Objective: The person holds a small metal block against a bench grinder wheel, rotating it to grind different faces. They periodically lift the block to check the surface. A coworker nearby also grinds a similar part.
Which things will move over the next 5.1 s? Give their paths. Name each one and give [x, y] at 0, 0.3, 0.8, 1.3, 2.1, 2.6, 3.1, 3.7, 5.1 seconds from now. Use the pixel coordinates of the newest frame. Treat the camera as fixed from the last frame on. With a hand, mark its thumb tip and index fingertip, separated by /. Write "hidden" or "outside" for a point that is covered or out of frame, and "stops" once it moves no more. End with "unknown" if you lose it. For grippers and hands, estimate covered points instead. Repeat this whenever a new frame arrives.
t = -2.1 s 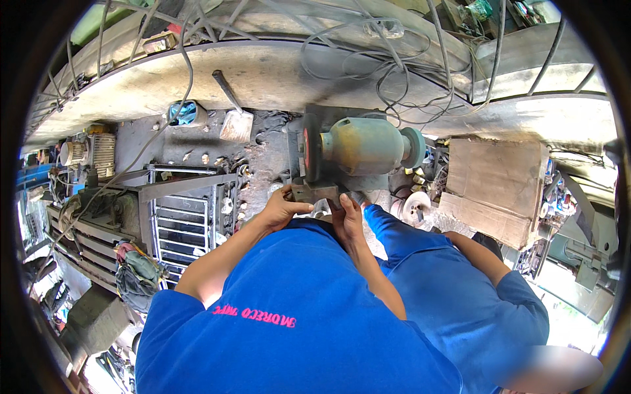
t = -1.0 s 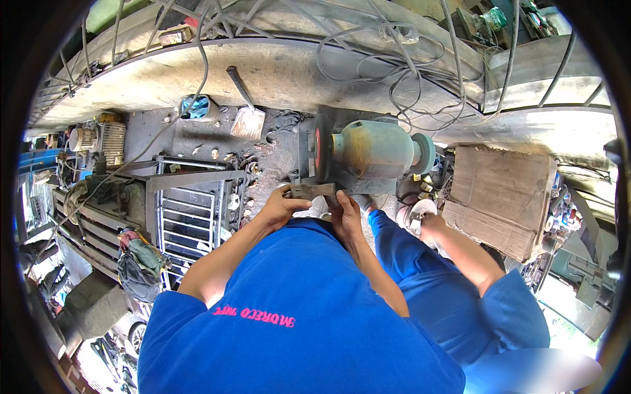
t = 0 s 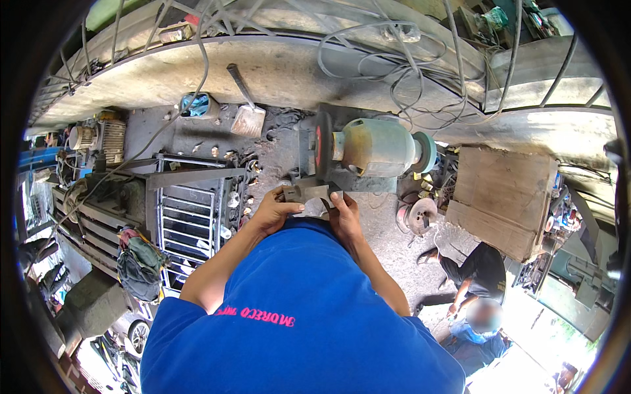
arched metal block with bolt holes: [312, 192] [325, 191] [315, 194] [329, 189] [328, 187] [327, 187] [323, 186] [315, 185] [312, 203]
left hand: [303, 208]/[301, 189] [315, 207]/[314, 189] [303, 210]/[302, 189] [318, 203]/[318, 186] [317, 197]/[318, 184] [315, 196]/[317, 185] [311, 196]/[312, 185] [302, 196]/[304, 185] [299, 232]/[298, 194]
right hand: [334, 194]/[330, 187] [348, 196]/[344, 186] [336, 197]/[331, 187] [351, 193]/[346, 184] [349, 190]/[343, 185] [347, 191]/[342, 186] [342, 190]/[337, 186] [334, 189]/[329, 184] [332, 222]/[334, 192]

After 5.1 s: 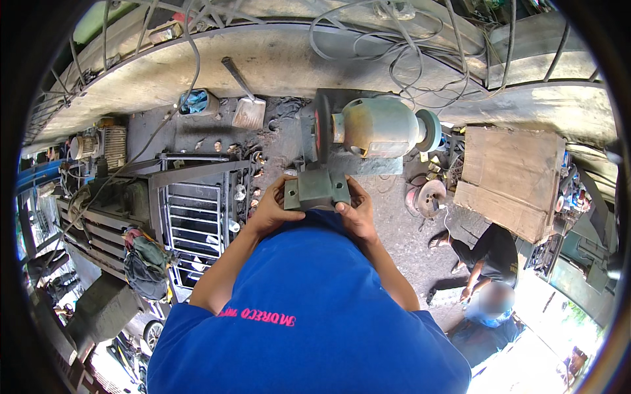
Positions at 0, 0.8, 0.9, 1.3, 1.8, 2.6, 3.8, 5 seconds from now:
arched metal block with bolt holes: [315, 188] [317, 184] [317, 181] [314, 178] [312, 176] [314, 180] [327, 174] [332, 171]
left hand: [303, 220]/[301, 181] [306, 216]/[301, 177] [306, 211]/[301, 175] [303, 199]/[300, 172] [301, 191]/[300, 171] [301, 200]/[301, 178] [314, 192]/[313, 172] [321, 182]/[323, 171]
right hand: [336, 206]/[338, 176] [337, 200]/[339, 172] [336, 194]/[338, 171] [333, 183]/[335, 169] [332, 177]/[330, 171] [333, 189]/[329, 180] [346, 179]/[342, 169] [355, 176]/[347, 172]

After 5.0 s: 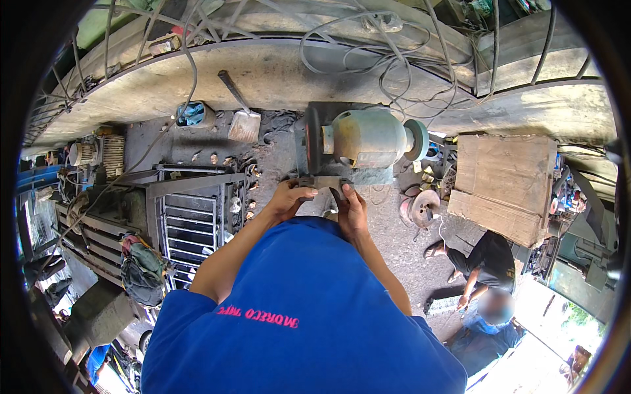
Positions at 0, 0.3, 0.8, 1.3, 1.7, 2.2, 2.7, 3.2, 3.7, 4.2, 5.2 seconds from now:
arched metal block with bolt holes: [323, 182] [317, 182] [314, 195] [322, 197] [324, 193] [323, 186] [322, 184] [313, 186] [306, 183] [313, 189] [316, 190]
left hand: [313, 192]/[315, 182] [307, 194]/[307, 183] [302, 224]/[301, 187] [307, 224]/[310, 187] [311, 216]/[306, 185] [311, 200]/[306, 184] [309, 192]/[306, 186] [300, 197]/[295, 184] [294, 195]/[293, 185] [302, 205]/[295, 185] [313, 194]/[304, 179]
right hand: [346, 186]/[339, 183] [338, 186]/[334, 181] [332, 215]/[333, 186] [335, 219]/[344, 184] [341, 214]/[344, 183] [341, 197]/[337, 182] [341, 189]/[336, 184] [332, 192]/[329, 182] [324, 189]/[322, 180] [331, 202]/[329, 187] [327, 198]/[323, 191]

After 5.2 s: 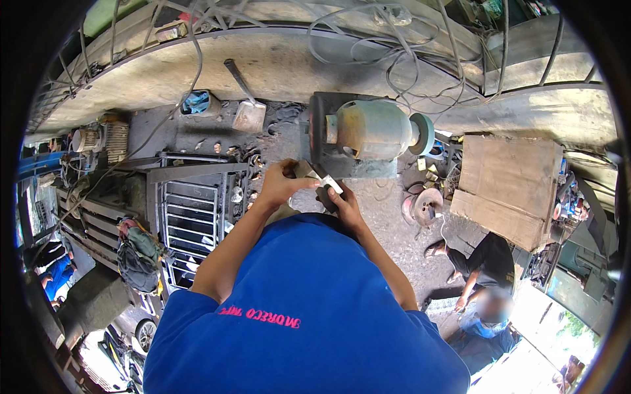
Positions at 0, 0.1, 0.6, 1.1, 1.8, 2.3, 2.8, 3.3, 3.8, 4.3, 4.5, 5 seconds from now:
arched metal block with bolt holes: [317, 180] [318, 177] [318, 174] [314, 173] [308, 170] [294, 196] [326, 229] [346, 255] [335, 236] [315, 212] [311, 203] [313, 179]
left hand: [315, 183]/[307, 169] [315, 179]/[307, 167] [312, 175]/[306, 167] [308, 169]/[305, 161] [295, 159]/[300, 159] [273, 181]/[279, 190] [286, 194]/[326, 200] [301, 211]/[347, 215] [276, 206]/[313, 206] [306, 215]/[295, 189] [307, 215]/[297, 181] [307, 181]/[304, 162]
right hand: [328, 189]/[325, 183] [329, 186]/[327, 182] [328, 185]/[322, 185] [318, 186]/[313, 188] [312, 183]/[306, 192] [303, 209]/[309, 217] [326, 254]/[353, 216] [346, 285]/[380, 253] [346, 267]/[364, 223] [324, 245]/[320, 207] [315, 236]/[313, 202] [301, 198]/[312, 185]

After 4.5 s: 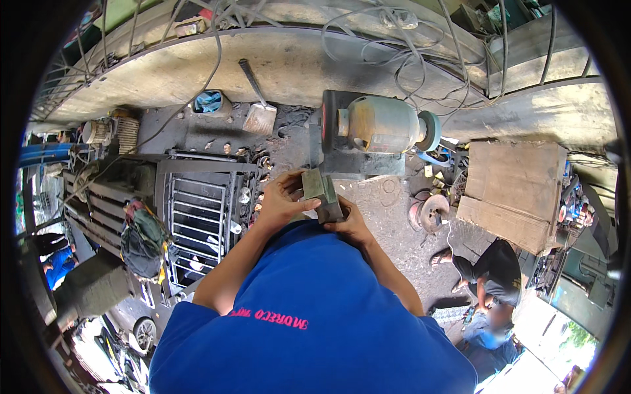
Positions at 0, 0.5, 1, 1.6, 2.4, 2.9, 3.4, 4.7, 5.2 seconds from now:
arched metal block with bolt holes: [321, 195] [323, 174] [318, 169] [320, 166] [319, 165] [320, 167] [321, 173] [318, 168] [317, 168]
left hand: [317, 204]/[308, 173] [318, 174]/[315, 157] [312, 166]/[313, 152] [312, 157]/[315, 150] [312, 156]/[314, 149] [312, 161]/[315, 151] [312, 169]/[314, 154] [311, 162]/[311, 155] [309, 162]/[310, 154]
right hand: [324, 228]/[323, 196] [311, 193]/[322, 182] [309, 192]/[330, 180] [311, 187]/[322, 183] [311, 184]/[323, 180] [311, 188]/[328, 181] [311, 196]/[327, 184] stops

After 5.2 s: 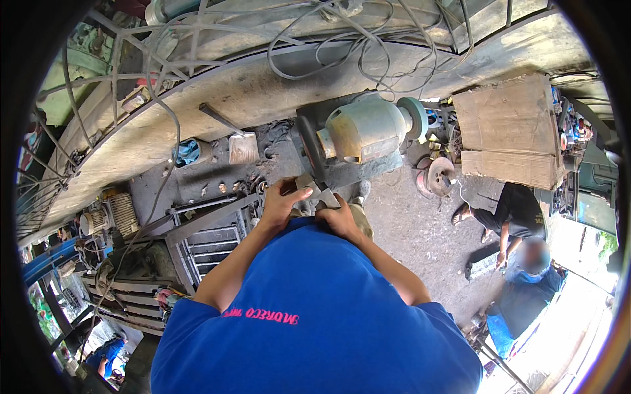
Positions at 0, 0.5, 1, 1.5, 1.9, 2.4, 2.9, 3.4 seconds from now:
arched metal block with bolt holes: [317, 190] [320, 190] [318, 188] [316, 185] [310, 187] [317, 206] [329, 197] [335, 186]
left hand: [307, 191]/[304, 179] [310, 193]/[306, 179] [308, 185]/[305, 177] [305, 179]/[305, 174] [297, 181]/[299, 181] [303, 226]/[298, 190] [310, 219]/[312, 188] [318, 208]/[316, 187]
right hand: [318, 215]/[327, 200] [319, 216]/[328, 201] [317, 211]/[320, 197] [314, 207]/[316, 202] [310, 204]/[311, 207] [322, 223]/[335, 193] [339, 212]/[349, 188] [350, 200]/[354, 182]

